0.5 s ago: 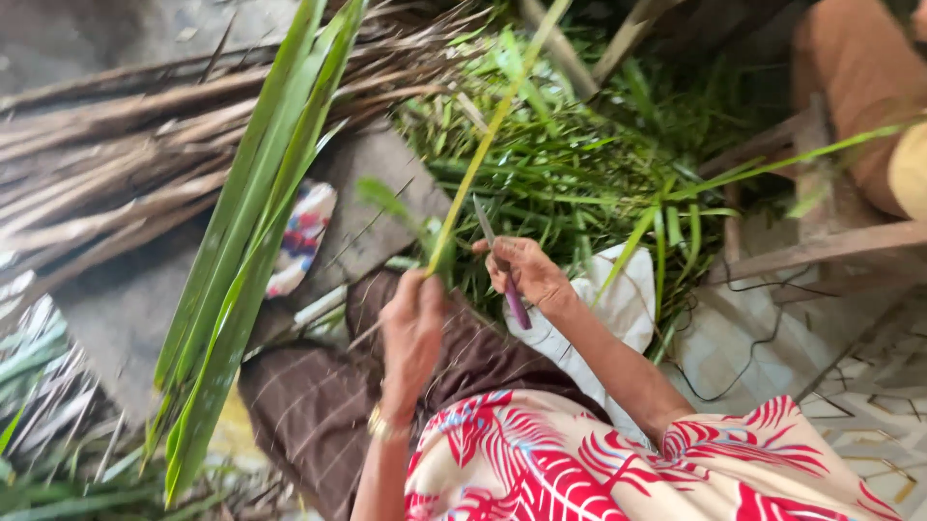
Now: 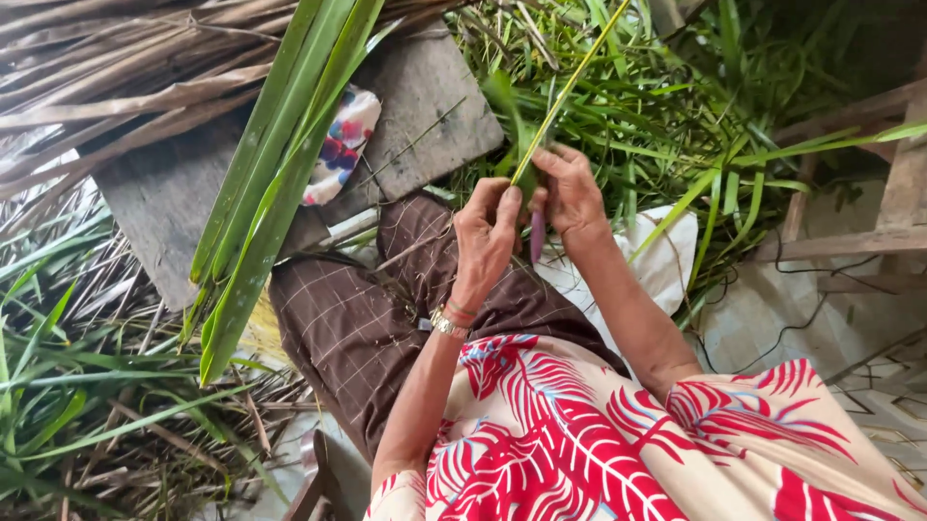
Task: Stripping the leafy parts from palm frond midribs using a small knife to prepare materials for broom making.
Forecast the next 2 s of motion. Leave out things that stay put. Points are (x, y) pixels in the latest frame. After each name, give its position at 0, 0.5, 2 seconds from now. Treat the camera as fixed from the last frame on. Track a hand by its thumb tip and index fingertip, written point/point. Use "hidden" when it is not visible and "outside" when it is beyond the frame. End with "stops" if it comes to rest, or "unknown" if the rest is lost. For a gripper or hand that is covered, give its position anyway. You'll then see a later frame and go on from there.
small knife with purple handle: (540, 203) (575, 183) (536, 233)
thin yellow-green palm midrib: (569, 90) (472, 93) (523, 119)
green leaf strip: (510, 119) (557, 166) hidden
left hand: (512, 189)/(518, 189) (493, 170)/(502, 166) (493, 193)/(503, 201)
right hand: (530, 148)/(536, 156) (552, 170)/(560, 179) (517, 189)/(511, 162)

